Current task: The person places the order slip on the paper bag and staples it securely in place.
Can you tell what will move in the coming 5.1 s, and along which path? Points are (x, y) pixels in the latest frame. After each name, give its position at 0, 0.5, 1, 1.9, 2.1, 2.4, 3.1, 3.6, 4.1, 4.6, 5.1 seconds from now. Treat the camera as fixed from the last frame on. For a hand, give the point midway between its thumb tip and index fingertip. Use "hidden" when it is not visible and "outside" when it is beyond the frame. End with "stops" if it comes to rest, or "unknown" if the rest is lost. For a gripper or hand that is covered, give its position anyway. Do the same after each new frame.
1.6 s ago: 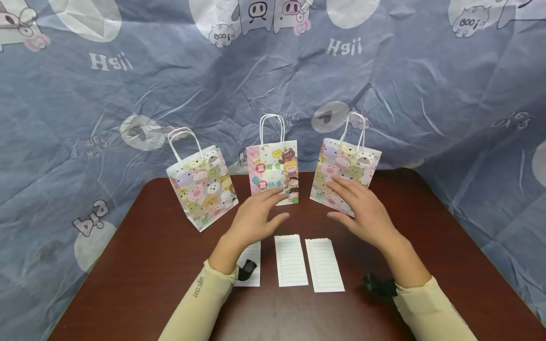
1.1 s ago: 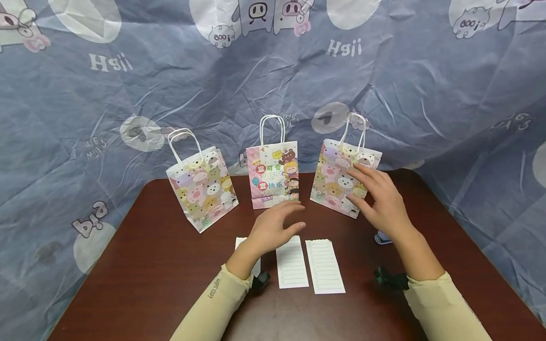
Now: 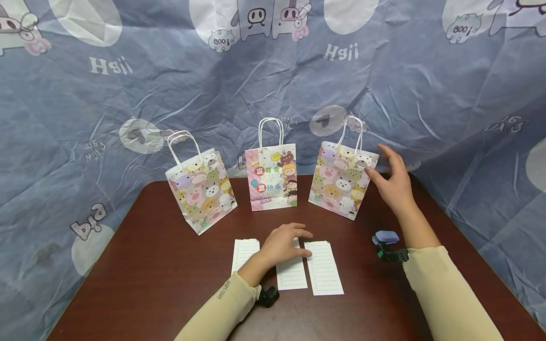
animal-print paper gift bag: (343, 180) (343, 180) (343, 180) (341, 180) (341, 180) (341, 181) (340, 182) (342, 183) (344, 187) (344, 193) (340, 198)
white lined order slip: (324, 268) (324, 268) (324, 268) (323, 267) (323, 267) (322, 265) (320, 249) (318, 238) (315, 230) (313, 222) (320, 208)
left hand: (318, 245) (316, 248) (316, 250) (317, 253) (317, 252) (316, 251) (315, 236) (315, 227) (311, 218) (309, 209) (317, 194)
right hand: (379, 156) (374, 157) (373, 157) (373, 158) (373, 157) (373, 158) (374, 160) (375, 161) (378, 164) (377, 168) (371, 175)

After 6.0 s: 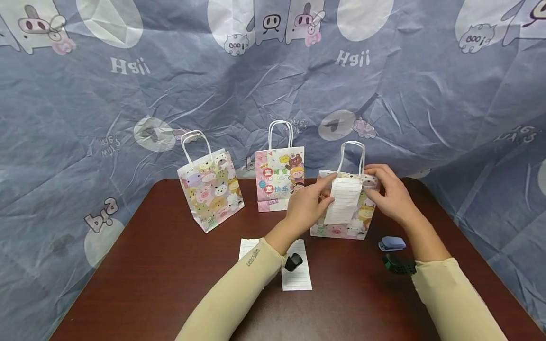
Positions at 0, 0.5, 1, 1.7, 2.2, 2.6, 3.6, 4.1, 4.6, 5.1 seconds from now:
right hand: (372, 183) (367, 182) (366, 182) (366, 182) (366, 181) (366, 182) (391, 185) (396, 215) (400, 233) (401, 239)

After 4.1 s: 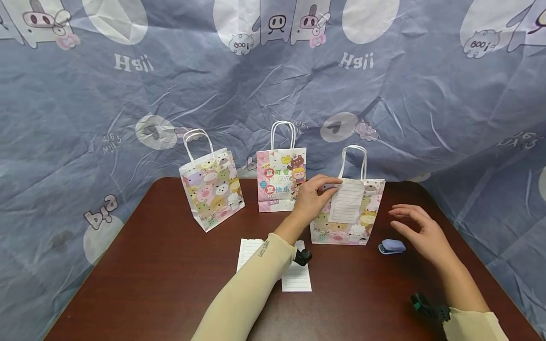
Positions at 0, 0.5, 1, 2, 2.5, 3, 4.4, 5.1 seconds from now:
small light-blue stapler: (392, 246) (392, 246) (392, 246) (394, 244) (400, 237) (410, 226) (412, 211) (410, 195)
right hand: (398, 218) (401, 236) (401, 243) (404, 243) (409, 236) (419, 225) (419, 200) (410, 190)

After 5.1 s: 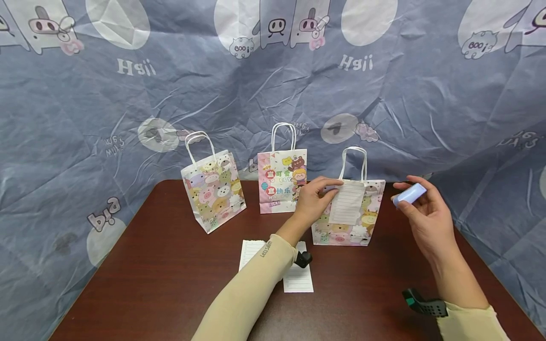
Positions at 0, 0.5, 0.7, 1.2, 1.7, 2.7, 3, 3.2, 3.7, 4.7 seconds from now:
small light-blue stapler: (409, 195) (397, 189) (391, 188) (373, 179) (358, 177) stops
right hand: (410, 190) (396, 190) (390, 188) (375, 179) (361, 178) stops

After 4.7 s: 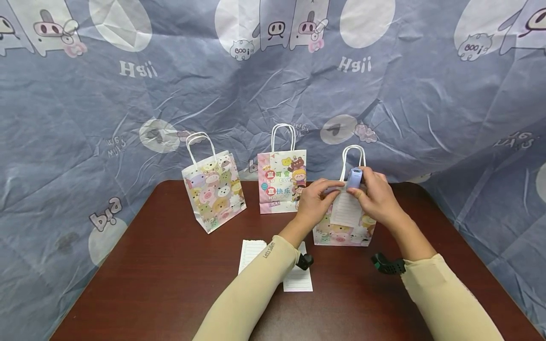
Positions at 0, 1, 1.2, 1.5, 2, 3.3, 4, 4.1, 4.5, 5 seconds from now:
animal-print paper gift bag: (347, 213) (348, 213) (347, 213) (348, 213) (348, 213) (349, 212) (350, 208) (351, 207) (349, 205) (350, 201)
white lined order slip: (346, 205) (347, 203) (346, 203) (347, 203) (347, 204) (348, 202) (351, 196) (351, 196) (349, 195) (350, 191)
small light-blue stapler: (355, 179) (354, 180) (353, 181) (354, 181) (360, 178) (400, 209) (398, 230) (397, 233) (390, 240) (390, 248)
right hand: (359, 182) (357, 181) (357, 182) (356, 183) (360, 178) (405, 206) (402, 230) (401, 231) (396, 235) (394, 244)

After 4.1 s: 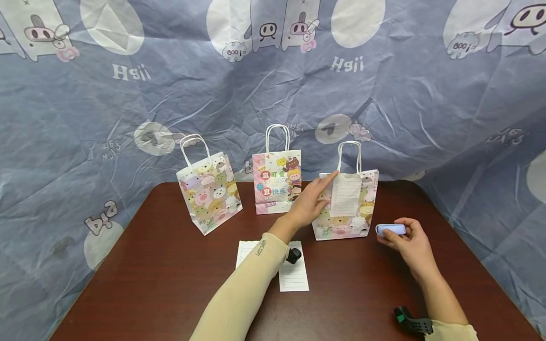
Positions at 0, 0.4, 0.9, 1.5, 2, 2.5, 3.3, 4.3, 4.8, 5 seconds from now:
animal-print paper gift bag: (346, 206) (343, 203) (345, 199) (346, 196) stops
white lined order slip: (346, 195) (343, 194) (344, 190) (344, 185) (347, 183) stops
small light-blue stapler: (392, 230) (385, 238) (385, 245) (385, 248) stops
left hand: (340, 187) (333, 186) (333, 186) (331, 191) (334, 192) (334, 194) (332, 188) (300, 232) (288, 238) (287, 242)
right hand: (395, 229) (390, 233) (388, 242) (388, 243) (389, 245) stops

